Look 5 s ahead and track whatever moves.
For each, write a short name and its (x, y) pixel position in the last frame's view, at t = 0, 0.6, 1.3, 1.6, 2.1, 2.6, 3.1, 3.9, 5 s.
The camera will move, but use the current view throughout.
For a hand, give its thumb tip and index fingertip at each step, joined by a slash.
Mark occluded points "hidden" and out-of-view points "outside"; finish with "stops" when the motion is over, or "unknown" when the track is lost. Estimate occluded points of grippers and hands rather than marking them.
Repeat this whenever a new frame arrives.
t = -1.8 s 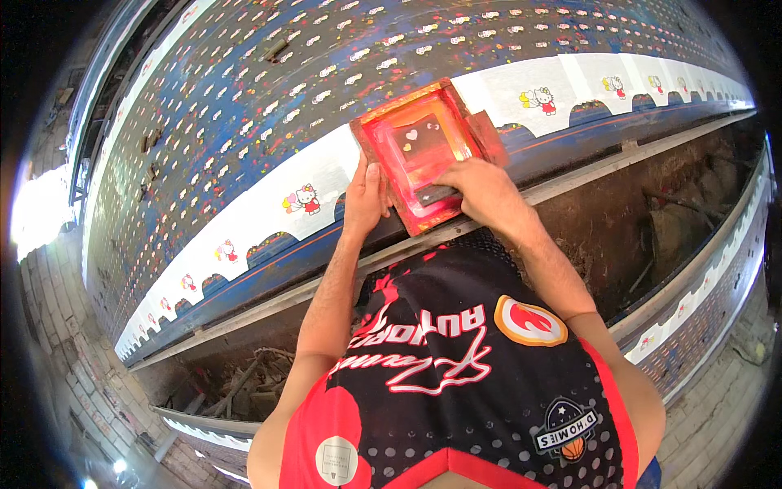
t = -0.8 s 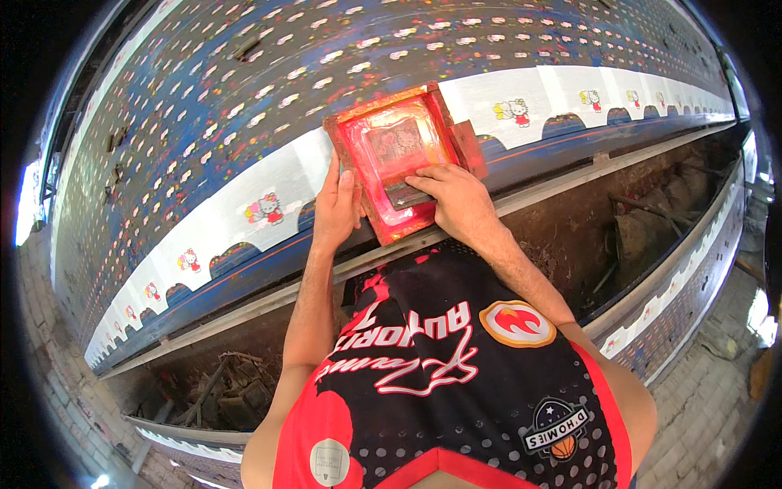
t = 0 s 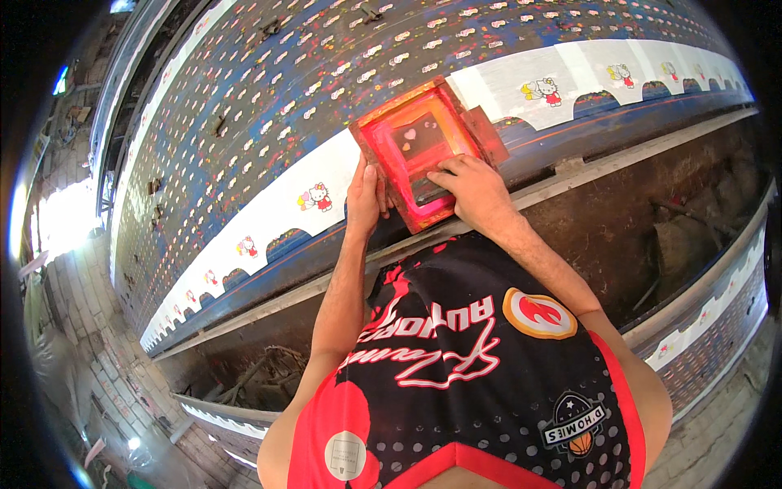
red wooden screen-printing frame: (423, 152) (423, 152) (426, 154) (458, 134) (540, 107) (535, 108) (539, 109) (604, 88) (614, 87)
small dark squeegee: (435, 186) (416, 143) (439, 183) (473, 167) (554, 140) (556, 135) (549, 117) (620, 120) (615, 68)
left hand: (369, 164)/(368, 142) (375, 165)/(369, 143) (384, 162)/(374, 144) (414, 147)/(400, 126) (500, 107)/(482, 92) (497, 109)/(483, 94) (504, 108)/(481, 96) (576, 89)/(553, 68) (591, 81)/(574, 65)
right hand: (453, 192)/(434, 174) (437, 142)/(417, 136) (463, 186)/(439, 169) (498, 172)/(475, 152) (573, 150)/(557, 126) (572, 135)/(554, 125) (574, 122)/(547, 105) (635, 128)/(623, 108) (626, 75)/(611, 61)

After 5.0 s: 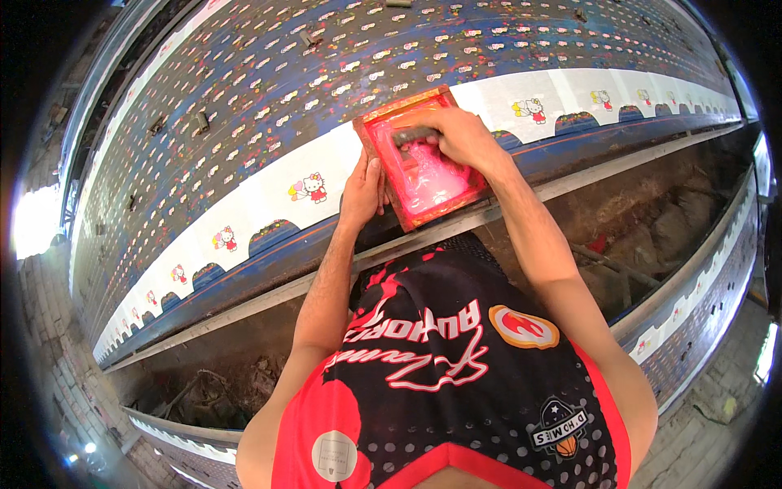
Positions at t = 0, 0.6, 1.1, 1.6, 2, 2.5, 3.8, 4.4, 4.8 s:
red wooden screen-printing frame: (420, 155) (424, 157) (481, 128) (526, 123) (520, 124) (525, 126) (597, 108) stops
small dark squeegee: (417, 133) (439, 186) (496, 164) (540, 154) (541, 146) (535, 135) (609, 134) (608, 127) (595, 98)
left hand: (377, 160)/(372, 140) (384, 162)/(370, 146) (438, 135)/(425, 115) (487, 122)/(475, 111) (490, 121)/(476, 110) (494, 125)/(474, 110) (573, 105)/(553, 95) stops
right hand: (435, 137)/(412, 125) (465, 191)/(439, 173) (515, 171)/(499, 152) (553, 164)/(543, 143) (554, 148)/(539, 137) (551, 137)/(534, 123) (618, 146)/(611, 126) (617, 130)/(606, 119) (608, 104)/(594, 92)

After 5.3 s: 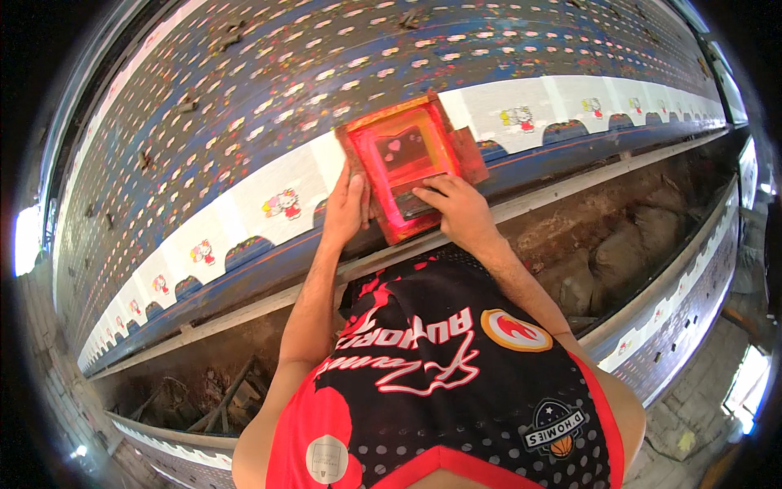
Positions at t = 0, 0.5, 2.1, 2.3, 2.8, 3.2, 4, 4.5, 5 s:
red wooden screen-printing frame: (404, 164) (513, 130) (516, 134) (537, 123) (588, 116) (586, 116) stops
small dark squeegee: (417, 200) (523, 160) (528, 164) (546, 154) (598, 141) (598, 140) (587, 131) (592, 117) (595, 132)
left hand: (356, 177)/(348, 156) (471, 134)/(456, 115) (482, 132)/(466, 115) (507, 121)/(491, 107) (566, 110)/(550, 98) (564, 111)/(546, 99) stops
right hand: (444, 206)/(419, 188) (539, 168)/(525, 151) (546, 171)/(533, 152) (562, 163)/(549, 144) (608, 148)/(599, 132) (606, 148)/(599, 131) (594, 128)/(583, 126) (601, 119)/(592, 108) (606, 135)/(594, 124)

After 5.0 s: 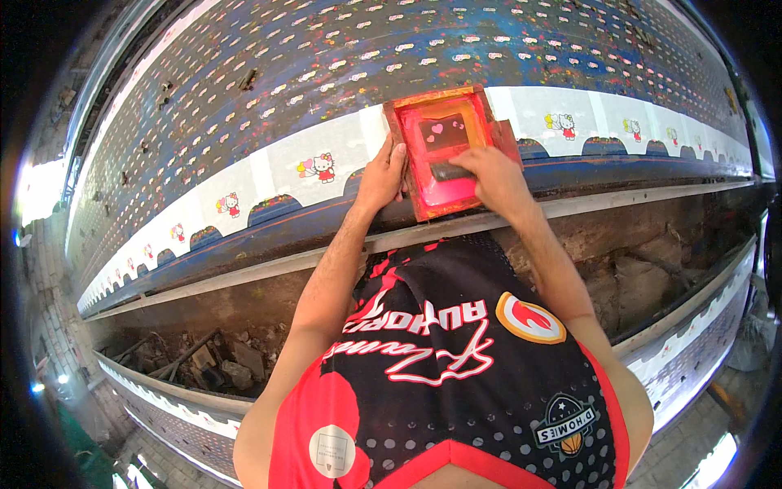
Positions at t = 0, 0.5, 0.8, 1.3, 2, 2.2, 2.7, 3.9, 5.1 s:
red wooden screen-printing frame: (445, 149) (446, 147) (489, 135) (555, 136) (549, 139) (552, 140) (559, 136) (621, 139) (664, 141)
small dark squeegee: (453, 170) (456, 185) (498, 172) (565, 169) (554, 114) (557, 128) (567, 163) (631, 151) (670, 163)
left hand: (403, 146)/(391, 129) (404, 148)/(397, 132) (451, 133)/(439, 112) (522, 131)/(508, 116) (521, 131)/(508, 117) (524, 133)/(504, 121) (527, 133)/(508, 118) (606, 131)/(594, 119) (647, 135)/(635, 118)
right hand: (476, 172)/(454, 158) (476, 193)/(458, 172) (519, 181)/(503, 160) (577, 179)/(568, 158) (570, 125)/(556, 110) (576, 137)/(559, 121) (584, 173)/(569, 152) (641, 155)/(631, 143) (676, 172)/(670, 156)

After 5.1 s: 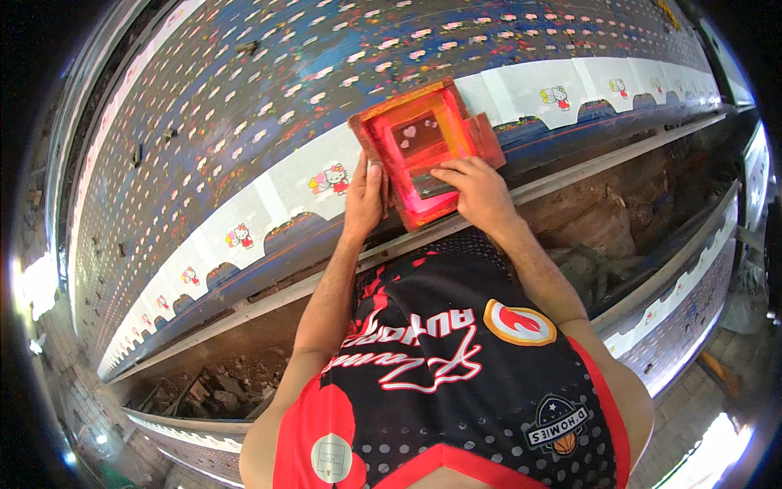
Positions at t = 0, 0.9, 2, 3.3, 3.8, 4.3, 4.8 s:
red wooden screen-printing frame: (420, 150) (445, 141) (458, 136) (546, 111) (553, 108) (615, 95) (613, 95)
small dark squeegee: (435, 183) (462, 177) (472, 167) (546, 88) (567, 135) (626, 120) (624, 120)
left hand: (367, 167)/(359, 145) (400, 152)/(391, 137) (416, 147)/(405, 127) (519, 112)/(498, 101) (522, 109)/(502, 96) (595, 93)/(578, 80) (593, 89)/(582, 85)
right hand: (456, 189)/(432, 171) (483, 181)/(462, 166) (496, 172)/(473, 153) (561, 94)/(545, 83) (583, 139)/(566, 124) (634, 126)/(625, 111) (633, 128)/(623, 113)

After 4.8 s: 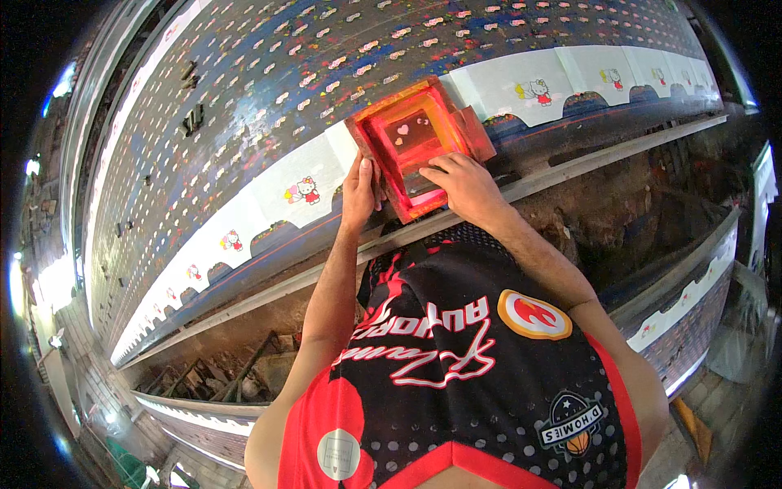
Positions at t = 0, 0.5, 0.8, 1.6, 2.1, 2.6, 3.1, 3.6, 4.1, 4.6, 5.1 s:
red wooden screen-printing frame: (414, 147) (417, 144) (419, 146) (481, 116) (531, 104) (524, 108) (529, 107) (548, 98) (610, 87) stops
small dark squeegee: (426, 181) (406, 120) (423, 160) (492, 147) (543, 136) (542, 123) (541, 118) (564, 127) (621, 111) (621, 116) (605, 73)
left hand: (363, 157)/(372, 145) (368, 155)/(372, 139) (375, 156)/(370, 141) (436, 124)/(431, 107) (489, 106)/(480, 96) (490, 111)/(478, 99) (495, 105)/(469, 93) (516, 97)/(497, 83) (585, 82)/(572, 73) (583, 80)/(581, 89) (585, 88)/(570, 63)
right hand: (449, 187)/(426, 170) (420, 125)/(403, 113) (440, 160)/(420, 149) (517, 155)/(493, 137) (560, 144)/(543, 127) (557, 124)/(539, 113) (558, 119)/(539, 107) (581, 132)/(565, 116) (631, 120)/(620, 103) (630, 123)/(619, 107) (619, 79)/(602, 67)

